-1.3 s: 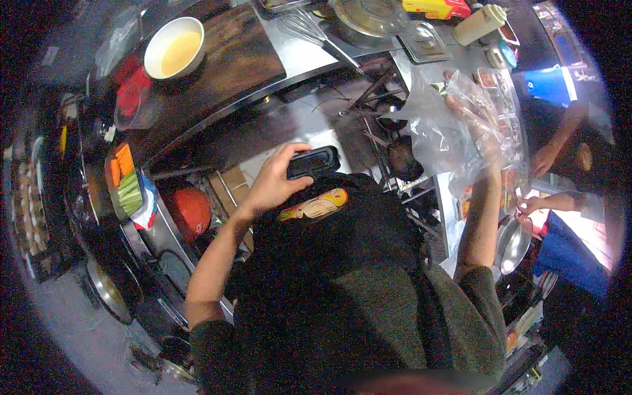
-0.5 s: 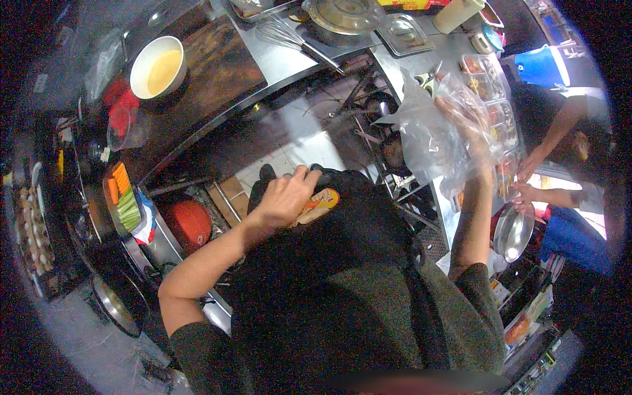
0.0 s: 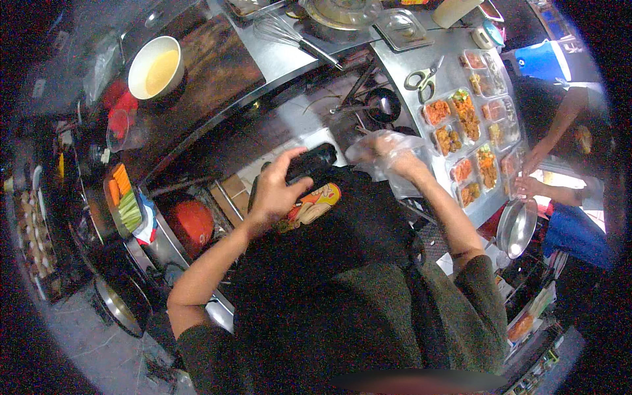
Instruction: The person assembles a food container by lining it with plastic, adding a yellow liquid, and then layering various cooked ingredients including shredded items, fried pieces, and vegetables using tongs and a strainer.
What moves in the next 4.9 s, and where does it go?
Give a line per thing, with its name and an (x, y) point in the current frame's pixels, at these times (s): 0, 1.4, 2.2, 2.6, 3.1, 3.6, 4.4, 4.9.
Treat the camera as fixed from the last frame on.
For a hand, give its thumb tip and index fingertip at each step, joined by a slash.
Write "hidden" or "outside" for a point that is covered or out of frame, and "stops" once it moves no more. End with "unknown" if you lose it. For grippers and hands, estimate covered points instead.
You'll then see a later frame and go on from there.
black handheld device: (312, 162) (312, 173) (278, 159) hidden hidden hidden hidden hidden
clear plastic bag: (393, 158) (362, 157) (346, 135) (315, 130) (244, 126) (263, 140) (239, 103) (263, 71)
left hand: (307, 181)/(302, 152) (317, 201)/(309, 175) (273, 161)/(278, 141) (25, 230)/(24, 236) (43, 220)/(34, 218) (199, 111)/(206, 108) (122, 140)/(136, 125) (167, 116)/(181, 105)
right hand: (365, 157)/(367, 142) (329, 165)/(328, 156) (327, 140)/(324, 134) (292, 126)/(294, 124) (245, 89)/(235, 87) (255, 97)/(255, 97) (264, 81)/(259, 75) (291, 20)/(292, 24)

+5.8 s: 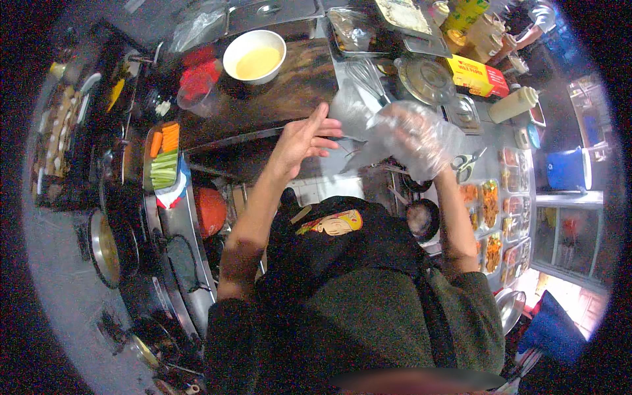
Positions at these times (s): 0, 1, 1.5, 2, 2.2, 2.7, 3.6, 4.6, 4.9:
clear plastic bag: (385, 128) (343, 161) (340, 151) (329, 142) (326, 137) (327, 152) (321, 109) (329, 112) (322, 114)
left hand: (326, 109)/(337, 127) (337, 135)/(340, 138) (321, 139)/(324, 141) (286, 137)/(287, 134) (280, 151)/(290, 142) (282, 185)/(299, 121) (338, 157)/(352, 135) (302, 138)/(303, 112) (294, 149)/(303, 110)
right hand: (388, 126)/(384, 115) (348, 144)/(349, 139) (355, 133)/(356, 127) (359, 133)/(366, 130) (360, 132)/(367, 126) (374, 145)/(383, 131) (340, 110)/(320, 97) (334, 91)/(321, 93) (314, 98)/(307, 101)

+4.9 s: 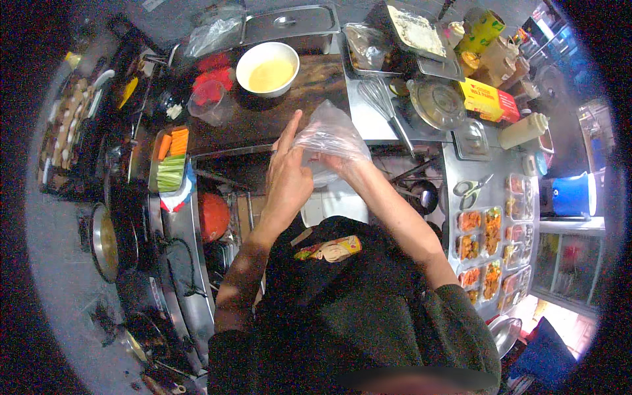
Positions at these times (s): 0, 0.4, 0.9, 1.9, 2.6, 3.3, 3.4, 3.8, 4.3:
clear plastic bag: (332, 134) (280, 129) (173, 74) (210, 89) (211, 97) (214, 109) (217, 111) (224, 120) (221, 123)
clear round plastic container: (209, 103) (209, 103) (209, 103) (209, 103) (209, 103) (209, 103) (209, 103) (213, 119) (209, 122)
left hand: (300, 167)/(313, 130) (254, 150)/(255, 115) (155, 84)/(152, 64) (193, 103)/(190, 87) (202, 112)/(198, 94) (201, 114)/(204, 105) (202, 115)/(206, 107) (206, 112)/(212, 107) (192, 118)/(211, 120)
right hand: (326, 116)/(318, 119) (283, 150)/(274, 141) (210, 88)/(204, 32) (250, 86)/(243, 81) (217, 127)/(225, 109) (233, 100)/(227, 89) (235, 101)/(228, 92) (240, 104)/(232, 107) (235, 101)/(238, 102)

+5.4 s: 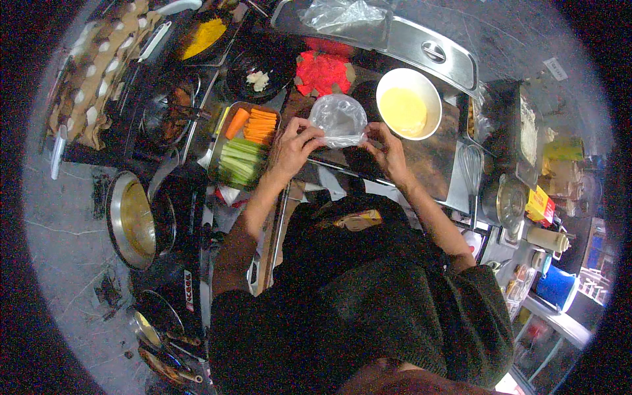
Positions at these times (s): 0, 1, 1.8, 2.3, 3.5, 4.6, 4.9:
clear plastic bag: (338, 121) (346, 97) (349, 106) (353, 110) (373, 108) stops
clear round plastic container: (338, 122) (344, 132) (377, 118) (373, 115) (383, 116) (376, 115) (376, 115)
white bowl: (409, 104) (409, 103) (410, 104) (411, 102) (436, 85) (418, 77) (417, 76)
left hand: (320, 143)/(319, 134) (374, 112)/(365, 92) (357, 109)/(358, 102) (329, 97)/(328, 85) (354, 115)/(348, 113) (356, 115)/(354, 116) (354, 116)/(354, 117)
right hand: (362, 145)/(367, 137) (411, 137)/(412, 122) (428, 125)/(419, 129) (432, 88)/(432, 77) (462, 106)/(462, 100) (446, 101)/(451, 84) (448, 94)/(453, 78)

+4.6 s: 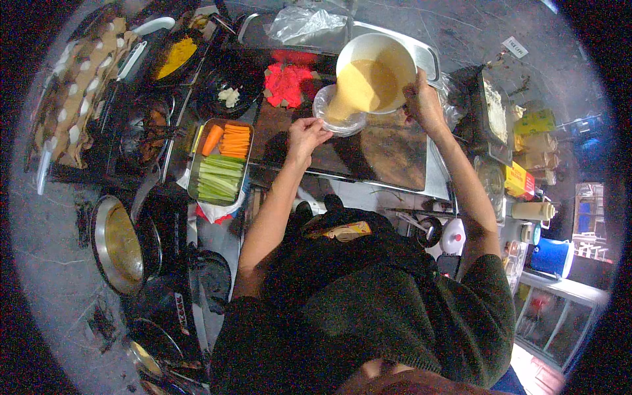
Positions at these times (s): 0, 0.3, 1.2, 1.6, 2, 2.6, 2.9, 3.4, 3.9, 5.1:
clear plastic bag: (339, 111) (339, 111) (339, 109) (340, 115) (338, 109) (328, 114) (329, 114) (327, 109) (328, 108) (343, 123)
white bowl: (376, 73) (375, 71) (362, 76) (354, 79) (400, 88) (417, 112) stops
left hand: (321, 119)/(320, 120) (319, 120)/(319, 121) (319, 120)/(321, 121) (320, 120)/(321, 120) (315, 120)/(316, 121) (300, 122)/(297, 114) (302, 118)/(301, 109) (314, 124)/(292, 92) (310, 101)/(308, 96) (323, 100)/(353, 106)
right hand: (406, 92)/(409, 76) (407, 84)/(410, 69) (400, 97)/(401, 68) (394, 107)/(392, 80) (414, 114)/(412, 111) (406, 98)/(404, 81) (321, 101)/(304, 93) (328, 92)/(329, 84) (350, 105)/(343, 87) (362, 146)/(350, 136)

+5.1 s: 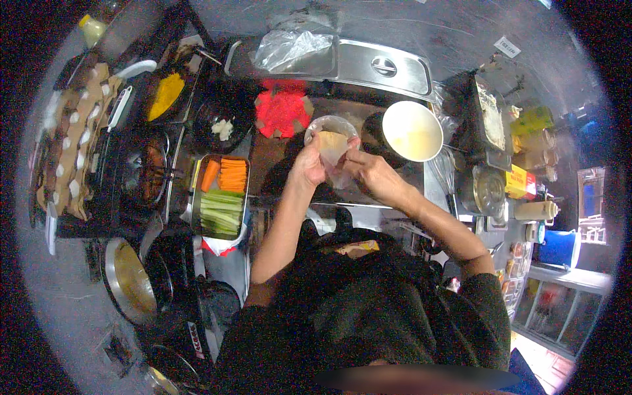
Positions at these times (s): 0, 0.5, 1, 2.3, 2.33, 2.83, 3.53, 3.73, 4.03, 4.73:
clear plastic bag: (334, 154) (326, 155) (320, 143) (314, 141) (315, 140) (321, 139) (323, 138) (319, 136) (319, 136) (314, 137)
thin rubber band: hidden hidden hidden (326, 141) (328, 143) (334, 140) (341, 135) (333, 134) (338, 129) (328, 135)
left hand: (313, 129)/(344, 133) (329, 140)/(331, 142) (317, 146)/(318, 142) (318, 138)/(311, 139) (316, 138)/(310, 139) (324, 140)/(326, 137) (331, 139)/(333, 137) (331, 136)/(333, 130) (328, 141)/(331, 129) (327, 133)/(328, 130)
right hand: (355, 178)/(341, 170) (357, 170)/(359, 166) (314, 171)/(318, 179) (322, 148)/(329, 139) (320, 151)/(329, 141) (335, 136)/(337, 127) (348, 133)/(348, 125) (345, 137)/(344, 126) (341, 140)/(343, 126) (333, 138)/(337, 130)

